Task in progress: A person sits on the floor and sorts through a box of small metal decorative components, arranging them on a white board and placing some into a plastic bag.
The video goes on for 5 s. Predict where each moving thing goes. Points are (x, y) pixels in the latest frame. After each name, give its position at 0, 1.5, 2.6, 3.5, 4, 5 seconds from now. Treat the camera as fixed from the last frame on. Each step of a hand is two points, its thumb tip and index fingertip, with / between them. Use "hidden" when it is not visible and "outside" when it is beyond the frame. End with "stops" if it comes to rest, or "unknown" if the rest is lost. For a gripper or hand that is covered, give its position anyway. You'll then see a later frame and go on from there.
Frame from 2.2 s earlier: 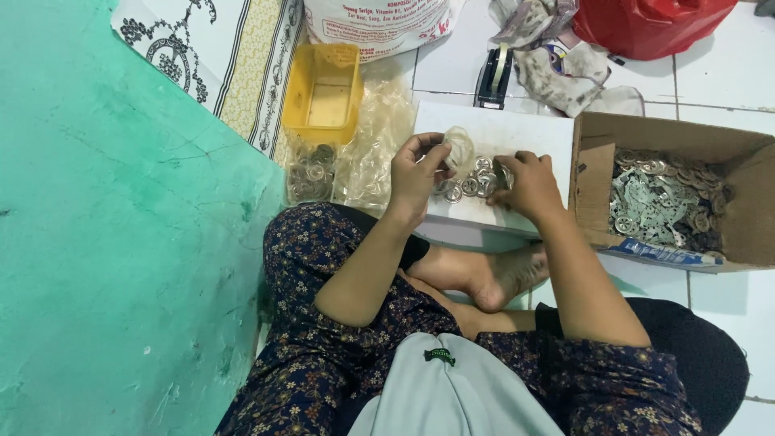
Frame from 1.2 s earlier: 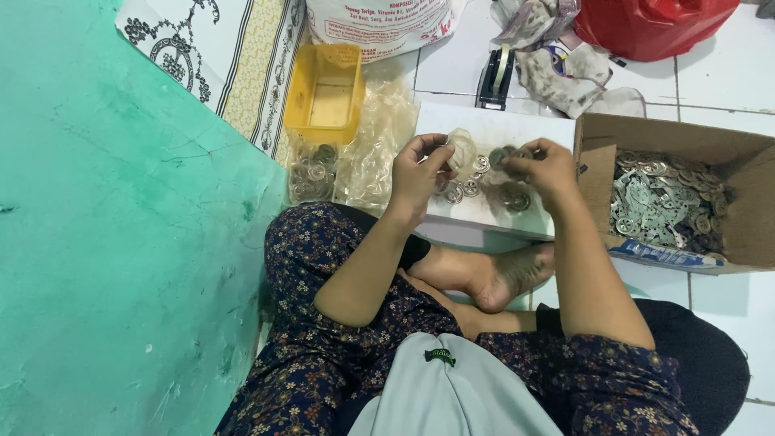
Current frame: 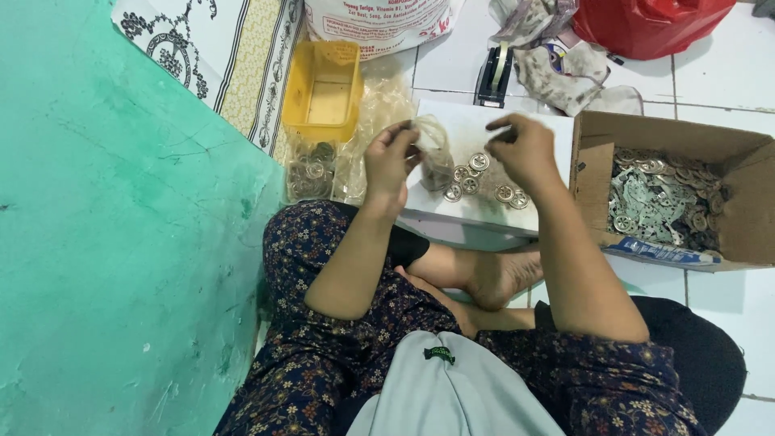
small clear plastic bag: (434, 154) (440, 154) (449, 156) stops
handful of round metal ornaments: (475, 168) (512, 164) hidden hidden hidden hidden
handful of round metal ornaments: (511, 196) (511, 196) (505, 196) (481, 184) (478, 186) (474, 180)
left hand: (415, 132)/(411, 125) (428, 137)/(424, 131) (444, 143)/(440, 136) stops
right hand: (493, 150)/(489, 129) (512, 175)/(518, 160) (510, 203)/(507, 186) (481, 202)/(476, 171) (483, 210)/(481, 177) (472, 193)/(476, 176)

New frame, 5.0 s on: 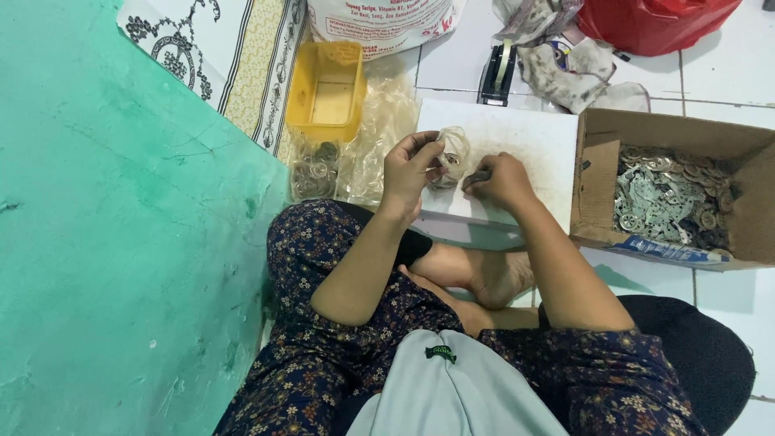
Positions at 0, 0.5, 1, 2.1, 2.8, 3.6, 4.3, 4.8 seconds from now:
small clear plastic bag: (451, 157) (453, 163) (449, 157) (486, 185) (489, 202) (487, 194) (490, 165) (490, 167)
handful of round metal ornaments: (476, 179) (474, 137) hidden hidden hidden hidden hidden hidden
left hand: (442, 144)/(439, 136) (452, 143)/(448, 135) (446, 136)/(445, 125) (492, 206)/(477, 186) (498, 197)/(479, 189) (489, 148)/(484, 119) (486, 119)/(479, 110) (467, 128)/(477, 127)
right hand: (474, 192)/(478, 175) (470, 156)/(476, 137) (484, 154)/(470, 144) (534, 161)/(537, 149) (540, 189)/(542, 174) (518, 151)/(529, 125) (513, 119)/(522, 109) (527, 120)/(516, 116)

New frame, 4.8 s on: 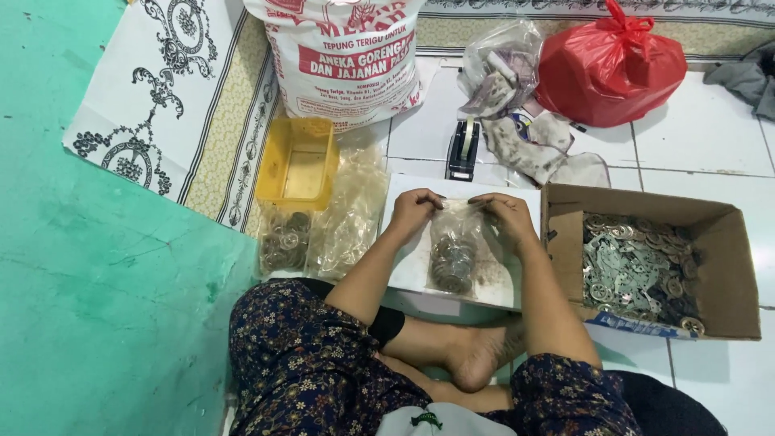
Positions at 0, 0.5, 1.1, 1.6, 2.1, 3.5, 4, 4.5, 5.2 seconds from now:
small clear plastic bag: (455, 248) (456, 258) (453, 263) (454, 267) (451, 271) (457, 256) stops
left hand: (431, 208)/(441, 207) (452, 224)/(444, 198) (431, 224)/(441, 222) (442, 245)/(447, 224) (428, 246)/(435, 245) (459, 270)/(453, 229) (459, 267)/(461, 230) stops
right hand: (487, 205)/(476, 200) (465, 232)/(473, 209) (486, 235)/(473, 231) (475, 250)/(474, 229) (477, 255)/(470, 245) (479, 178)/(476, 171) (465, 163)/(478, 167) (466, 169)/(481, 168) (473, 181)/(479, 179)

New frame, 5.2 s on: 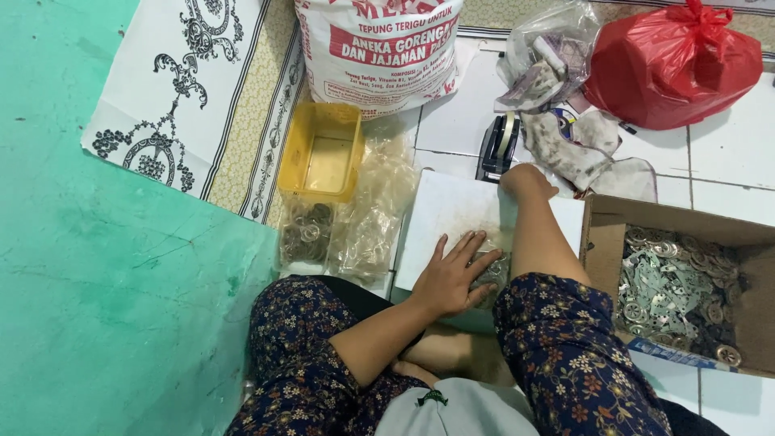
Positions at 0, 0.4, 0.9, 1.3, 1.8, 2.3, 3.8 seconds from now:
small clear plastic bag: (494, 269) (495, 276) (492, 285) (492, 287) (492, 284) (493, 281) (503, 273)
left hand: (495, 285)/(502, 249) (499, 286)/(501, 251) (497, 292)/(489, 243) (498, 293)/(488, 242) (498, 292)/(488, 243) (494, 240)/(497, 216) (493, 272)/(468, 244)
right hand: (512, 185)/(518, 182) (548, 164)/(553, 168) (498, 259)/(498, 258) (492, 259)/(497, 253) (497, 251)/(513, 239) (524, 268)/(535, 264) (520, 289)/(546, 268)

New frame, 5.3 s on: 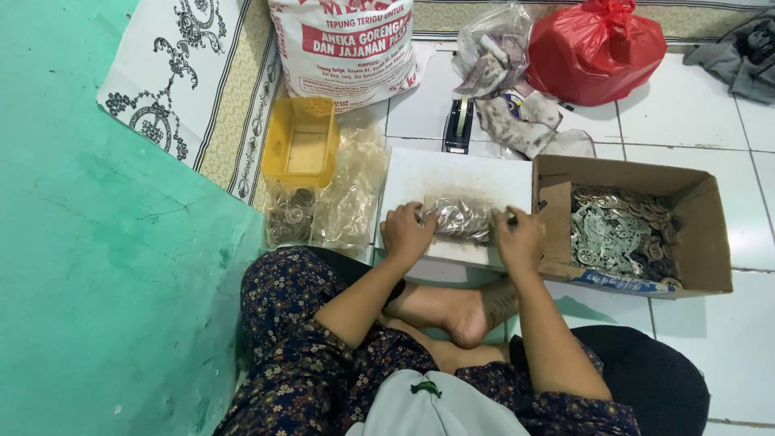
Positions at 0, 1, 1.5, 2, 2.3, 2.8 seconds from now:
small clear plastic bag: (461, 218) (339, 194) (294, 215) (285, 227) (279, 229) (305, 230)
left hand: (437, 216)/(420, 207) (313, 185)/(304, 180) (272, 223)/(260, 203) (267, 225)/(261, 212) (253, 220)/(252, 226) (285, 232)/(294, 228)
right hand: (494, 213)/(507, 210) (348, 201)/(364, 184) (305, 228)/(311, 218) (305, 219)/(301, 212) (306, 237)/(298, 227) (309, 231)/(308, 229)

